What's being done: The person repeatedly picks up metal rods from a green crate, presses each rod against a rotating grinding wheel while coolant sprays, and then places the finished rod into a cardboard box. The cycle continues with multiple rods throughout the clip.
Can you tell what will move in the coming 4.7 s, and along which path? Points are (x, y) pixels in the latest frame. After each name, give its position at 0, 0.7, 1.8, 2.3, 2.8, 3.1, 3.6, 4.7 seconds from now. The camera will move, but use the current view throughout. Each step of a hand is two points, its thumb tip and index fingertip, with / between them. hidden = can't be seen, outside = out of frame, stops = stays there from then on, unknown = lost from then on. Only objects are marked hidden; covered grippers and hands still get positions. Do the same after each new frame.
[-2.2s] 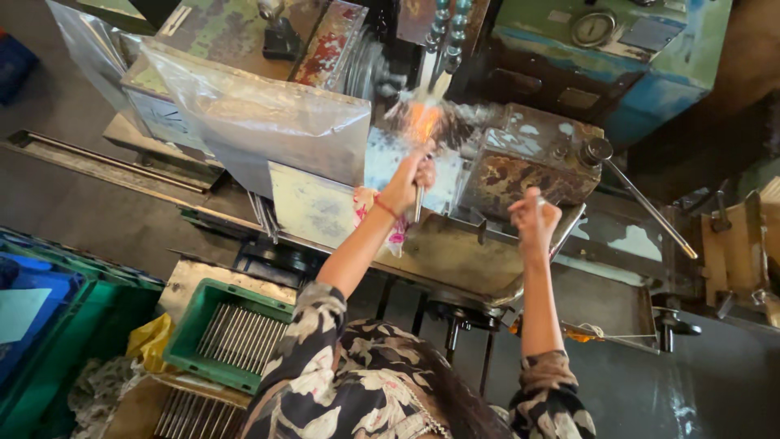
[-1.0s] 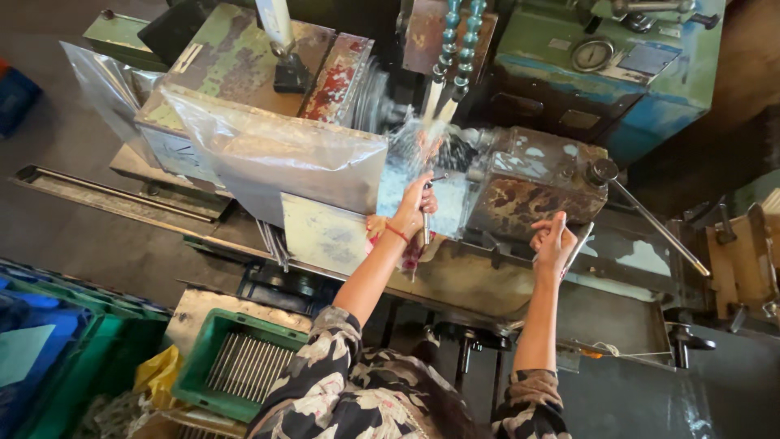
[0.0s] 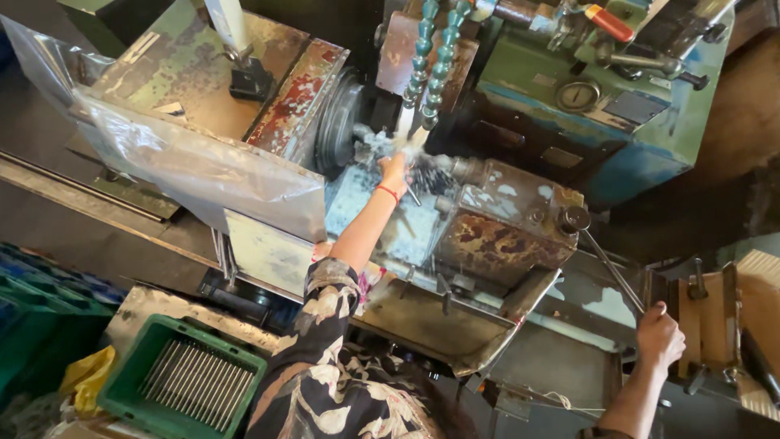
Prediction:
steel rod: (412, 154) (412, 154) (422, 156) (412, 163) (402, 153) (395, 149) (394, 147) (248, 300)
steel rod: (409, 190) (404, 188) (427, 153) (419, 159) (410, 149) (403, 144) (406, 145) (386, 156)
small metal ring clamp: (372, 140) (372, 140) (396, 129) (388, 139) (368, 140) (365, 139) (365, 140) (253, 297)
small metal ring clamp: hidden hidden (410, 129) (399, 141) (384, 137) (378, 134) (379, 135) (359, 148)
long metal tailstock lever: (618, 278) (616, 274) (618, 267) (617, 265) (616, 264) (616, 264) (611, 273) (590, 315)
left hand: (407, 135)/(392, 143) (407, 136)/(405, 139) (433, 131)/(416, 117) (423, 135)/(404, 125) (410, 127)/(390, 122) (401, 124)/(381, 118) (401, 120)/(381, 116) (269, 298)/(255, 296)
right hand: (661, 290)/(655, 312) (668, 294)/(657, 316) (677, 292)/(659, 310) (683, 288)/(658, 308) (682, 290)/(659, 308) (677, 292)/(657, 314) (649, 305)/(649, 326) (484, 377)/(478, 375)

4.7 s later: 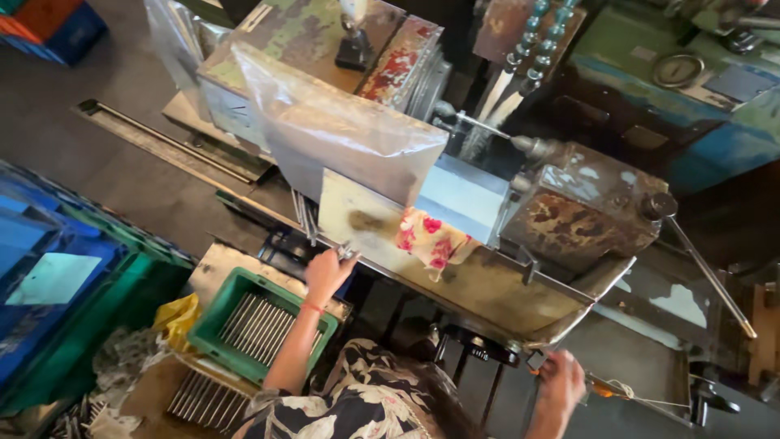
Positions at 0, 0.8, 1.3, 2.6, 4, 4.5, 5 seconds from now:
steel rod: (341, 255) (397, 285) (362, 274) hidden hidden hidden hidden
steel rod: hidden hidden hidden hidden (441, 292) (481, 300) (475, 308)
small metal ring clamp: (347, 252) (404, 283) (390, 279) (381, 292) (472, 295) (497, 301) (499, 297)
left hand: (362, 254)/(348, 252) (415, 272)/(394, 284) (377, 258)/(370, 278) (262, 416)/(262, 409) (441, 298)/(440, 304) (495, 312)/(495, 291) (515, 312)/(507, 304)
right hand: (568, 346)/(560, 345) (430, 271)/(426, 284) (391, 275)/(390, 270) (400, 295)/(402, 290) (489, 312)/(489, 304) (514, 322)/(512, 314) (524, 319)/(514, 322)

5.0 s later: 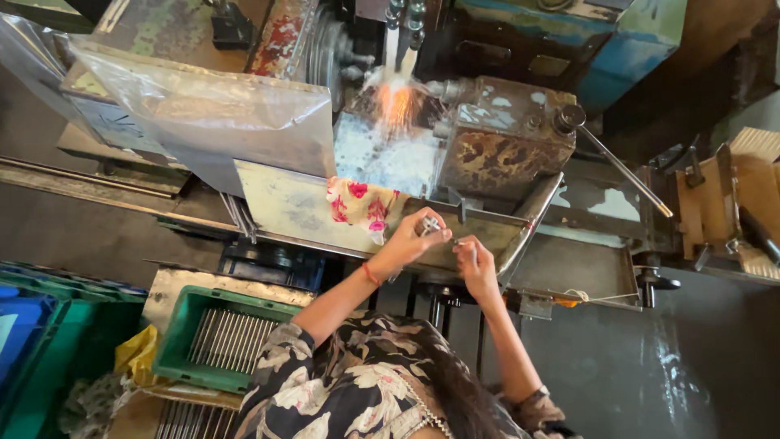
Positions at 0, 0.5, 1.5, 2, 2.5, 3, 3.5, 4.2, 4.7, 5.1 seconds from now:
steel rod: (414, 244) (433, 246) (437, 246) (408, 227) (388, 168) (388, 170) (405, 132) (406, 101) (404, 97) (407, 90)
small metal ring clamp: (435, 228) (443, 243) (447, 244) (450, 202) (381, 137) (383, 136) (408, 96) hidden hidden hidden
long metal tailstock lever: (625, 171) (625, 171) (625, 171) (625, 171) (625, 171) (625, 171) (625, 171) (615, 144) stops
left hand: (451, 237)/(443, 231) (462, 250)/(454, 243) (463, 246)/(453, 248) (445, 185)/(445, 191) (366, 100)/(381, 134) (377, 106)/(383, 134) (410, 80)/(404, 95) (402, 50)/(393, 53) (403, 53)/(387, 43) (410, 47)/(398, 45)
right hand: (465, 244)/(458, 250) (462, 262)/(469, 254) (468, 270)/(463, 287) (466, 223)/(480, 235) (516, 161)/(502, 183) (513, 162)/(499, 183) (596, 151)/(586, 157) (655, 148)/(653, 176) stops

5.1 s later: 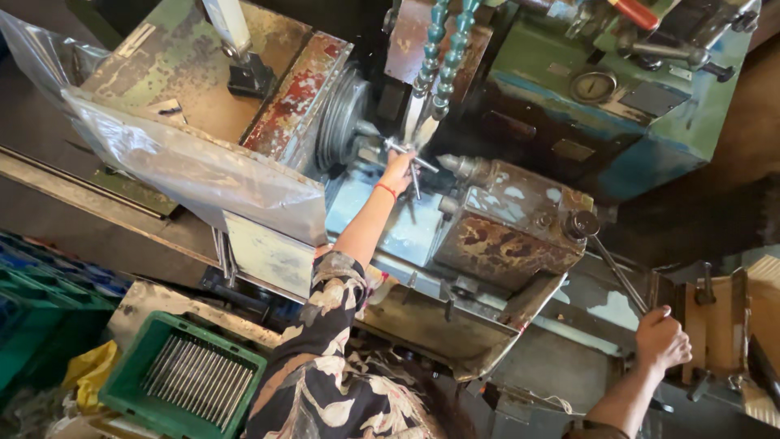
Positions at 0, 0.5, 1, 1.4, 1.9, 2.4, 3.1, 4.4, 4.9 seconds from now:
steel rod: (416, 159) (426, 151) (414, 160) (402, 158) (399, 156) (400, 149) (398, 151) (235, 312) (346, 312)
steel rod: (414, 178) (434, 151) (424, 158) (407, 154) (405, 150) (407, 144) (409, 148) (393, 162) hidden
small metal ring clamp: hidden (414, 131) (401, 139) (381, 134) (378, 131) (381, 132) (380, 136) (368, 152) (368, 152)
small metal ring clamp: (390, 145) (403, 131) (392, 141) (375, 145) (371, 144) (368, 142) (367, 144) (233, 317) (347, 328)
long metal tailstock lever: (623, 280) (626, 277) (626, 276) (627, 277) (626, 276) (618, 282) (624, 286) (626, 311) (626, 311)
left hand: (424, 138)/(413, 132) (440, 131)/(419, 116) (430, 136)/(409, 124) (409, 131)/(392, 125) (405, 128)/(384, 122) (405, 122)/(386, 118) (406, 126)/(384, 122) (248, 319)/(230, 307) (362, 318)/(352, 328)
right hand: (669, 296)/(660, 322) (676, 297)/(665, 315) (678, 296)/(666, 314) (680, 288)/(661, 313) (679, 287)/(661, 314) (653, 294)/(649, 321) (642, 319)/(671, 320) (448, 376)/(442, 374) (383, 333)/(371, 335)

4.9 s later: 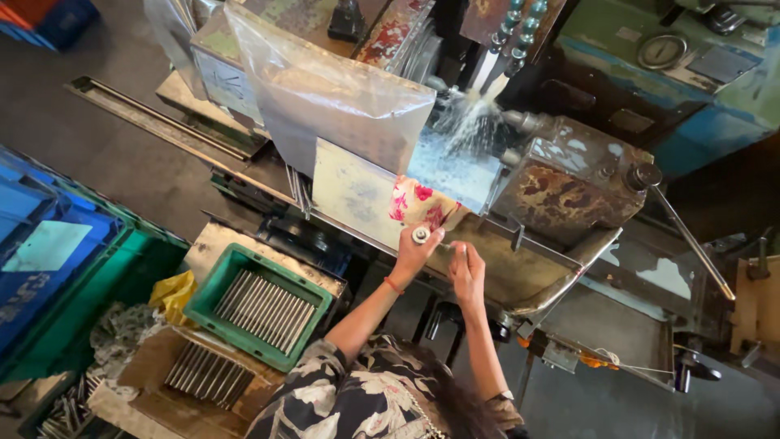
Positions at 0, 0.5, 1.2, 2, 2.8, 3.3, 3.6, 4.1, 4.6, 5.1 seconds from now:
steel rod: (420, 234) (395, 244) (299, 315) (296, 325) (296, 325) hidden hidden hidden hidden hidden
steel rod: hidden hidden hidden hidden (216, 375) (327, 287) (409, 258) (439, 294) (448, 285) (480, 281)
small metal ring clamp: (429, 239) (425, 250) (395, 217) (379, 250) (382, 250) (388, 256) (420, 250) (455, 292) (474, 262) (492, 279)
left hand: (443, 231)/(432, 241) (414, 230)/(404, 249) (310, 299)/(304, 295) (246, 369)/(218, 359) (223, 370)/(215, 366) (316, 268)/(323, 259) (416, 266)/(412, 239) (454, 301)/(456, 284) (488, 272)/(481, 269) (510, 291)/(501, 281)
right hand: (461, 245)/(448, 249) (424, 246)/(423, 241) (417, 222)/(419, 218) (393, 249)/(398, 249) (397, 249)/(401, 251) (412, 258)/(410, 255) (442, 262)/(437, 256) (473, 281)/(467, 297) (497, 289)/(496, 278) (514, 306)/(508, 293)

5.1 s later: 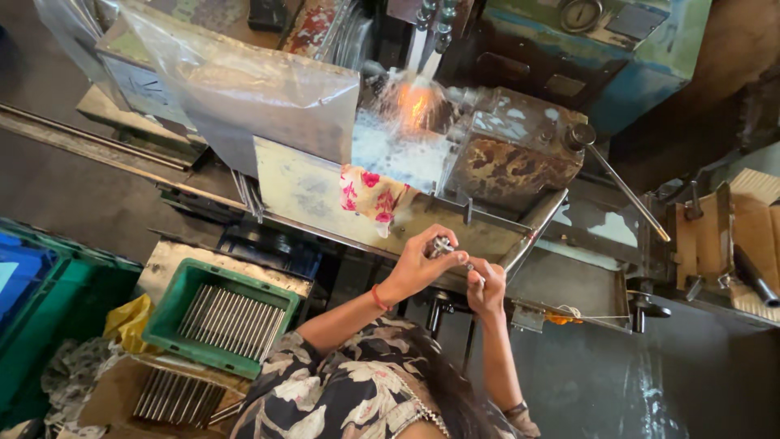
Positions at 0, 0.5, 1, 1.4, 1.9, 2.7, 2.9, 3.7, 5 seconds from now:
steel rod: (433, 250) (442, 245) (433, 245) (412, 180) (404, 166) (425, 118) (428, 110) (426, 102) (432, 68)
small metal ring clamp: (445, 246) (453, 243) (443, 245) (416, 144) (402, 135) hidden hidden hidden (411, 56)
long metal tailstock lever: (628, 193) (628, 193) (628, 193) (628, 193) (628, 193) (620, 173) (623, 176) (621, 173) (624, 168)
left hand: (461, 255)/(453, 246) (469, 250)/(462, 245) (461, 249)/(453, 244) (425, 125)/(420, 141) (404, 101)/(399, 136) (428, 66)/(418, 75) (428, 56)/(412, 64) (421, 55)/(409, 47) (434, 46)/(410, 41)
right hand: (469, 270)/(464, 259) (477, 283)/(469, 294) (466, 280)/(456, 293) (510, 173)/(495, 194) (515, 169)/(502, 188) (639, 169)/(640, 187) (655, 184)/(659, 207) (667, 183)/(656, 208) (684, 180)/(661, 195)

